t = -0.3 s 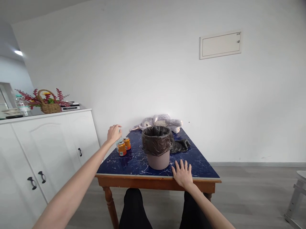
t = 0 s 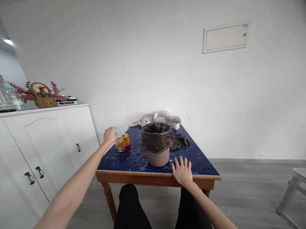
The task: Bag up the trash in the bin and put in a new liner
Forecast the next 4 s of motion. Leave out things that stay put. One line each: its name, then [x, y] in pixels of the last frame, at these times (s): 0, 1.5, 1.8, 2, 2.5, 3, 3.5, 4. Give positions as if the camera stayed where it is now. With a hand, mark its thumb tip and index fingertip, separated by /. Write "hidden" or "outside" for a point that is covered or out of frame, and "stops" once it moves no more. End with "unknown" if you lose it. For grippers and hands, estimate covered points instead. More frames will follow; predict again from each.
clear plastic bottle with teal cap: [118, 135] [117, 139] [110, 132] [123, 114] [155, 129] hidden hidden hidden
orange drink can: [120, 145] [120, 145] [120, 145] [120, 145] [120, 145] [120, 145] [122, 147] [128, 136]
left hand: [118, 133]/[116, 129] [119, 132]/[118, 129] [112, 121]/[113, 120] [116, 107]/[117, 102] [156, 124]/[157, 117] [126, 131]/[124, 128] [125, 144]/[122, 140] [130, 132]/[126, 129]

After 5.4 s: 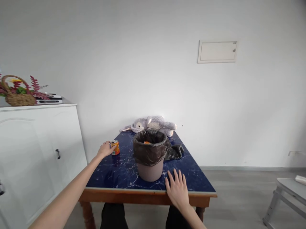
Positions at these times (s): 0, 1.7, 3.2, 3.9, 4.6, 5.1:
orange drink can: [115, 148] [149, 145] stops
left hand: [115, 146]/[111, 143] [128, 162]/[127, 166] [131, 139]/[129, 135] [129, 138]/[126, 134] [119, 145]/[120, 155] [133, 130]/[133, 131]
right hand: [167, 180]/[169, 171] [163, 165]/[163, 163] [176, 136]/[174, 137] [175, 138]/[175, 137] [175, 142]/[175, 147] [169, 131]/[167, 132]

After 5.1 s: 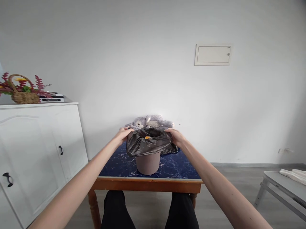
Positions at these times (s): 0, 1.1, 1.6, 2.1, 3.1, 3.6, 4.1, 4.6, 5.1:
translucent black trash bag: [149, 142] [149, 135] [143, 146] [149, 133] [151, 125] [151, 128] [150, 119] [152, 87] [198, 204]
left hand: [133, 126]/[133, 127] [120, 132]/[114, 128] [122, 162]/[123, 160] [131, 123]/[136, 124] [131, 112]/[131, 114] [135, 111]/[135, 114] [129, 94]/[130, 96] [120, 42]/[111, 43] [193, 132]/[189, 128]
right hand: [166, 127]/[164, 128] [187, 132]/[185, 134] [171, 168]/[171, 163] [172, 120]/[169, 123] [176, 104]/[171, 105] [168, 107]/[166, 108] [173, 94]/[171, 94] [207, 33]/[196, 39] [173, 106]/[172, 121]

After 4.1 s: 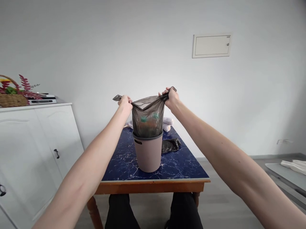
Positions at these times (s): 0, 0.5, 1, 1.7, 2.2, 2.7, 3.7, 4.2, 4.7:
translucent black trash bag: [148, 117] [148, 81] outside outside outside outside outside hidden outside
left hand: [123, 91]/[124, 94] [105, 27]/[93, 26] [204, 136]/[194, 128] [196, 171]/[193, 163] [119, 174]/[123, 185] [122, 182]/[122, 202] [146, 214]/[152, 216] outside outside/[119, 212]
right hand: [171, 89]/[169, 89] [211, 10]/[198, 16] [173, 101]/[173, 122] [174, 191]/[163, 168] [194, 180]/[181, 173] [193, 188]/[182, 193] outside/[157, 228] unknown

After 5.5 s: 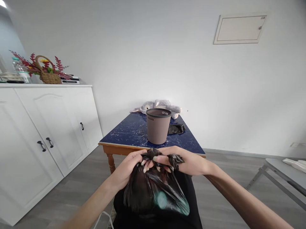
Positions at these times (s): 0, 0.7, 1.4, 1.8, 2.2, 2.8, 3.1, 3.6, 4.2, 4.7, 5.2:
translucent black trash bag: [155, 188] [155, 184] [151, 192] [163, 197] [150, 176] [153, 177] [149, 176] [193, 138] [189, 135] [182, 135] [182, 136]
mauve plastic waste bin: [158, 126] [158, 126] [158, 126] [158, 126] [158, 126] [158, 126] [158, 126] [158, 126] [158, 126] [158, 126] [155, 121]
left hand: [149, 156]/[145, 165] [147, 149]/[153, 151] [148, 146]/[150, 151] [144, 146]/[145, 149] [130, 143]/[131, 145] [154, 128]/[154, 132] [156, 128]/[156, 132] [135, 135]/[135, 137] [136, 143]/[134, 143] [151, 128]/[150, 119] [155, 115]/[154, 114]
right hand: [156, 160]/[160, 173] [161, 150]/[158, 150] [161, 163]/[155, 159] [172, 169]/[158, 158] [184, 171]/[170, 158] [159, 155]/[160, 153] [154, 154]/[157, 157] [204, 131]/[205, 135] [197, 130]/[198, 134] [190, 132]/[191, 134] [174, 143]/[170, 139]

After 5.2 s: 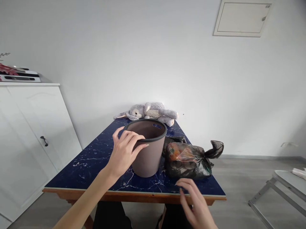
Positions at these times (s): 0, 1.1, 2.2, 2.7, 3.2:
empty black bin liner: [173, 142] [165, 146] [158, 155] [147, 211] outside
mauve plastic waste bin: [147, 148] [133, 144] stops
left hand: [146, 144]/[145, 141] [111, 169]/[109, 165] [110, 172]/[112, 171] [131, 199]/[145, 210] outside
right hand: [182, 193]/[175, 185] [149, 162]/[153, 154] [148, 176]/[149, 167] outside/[125, 228] outside/[168, 212]

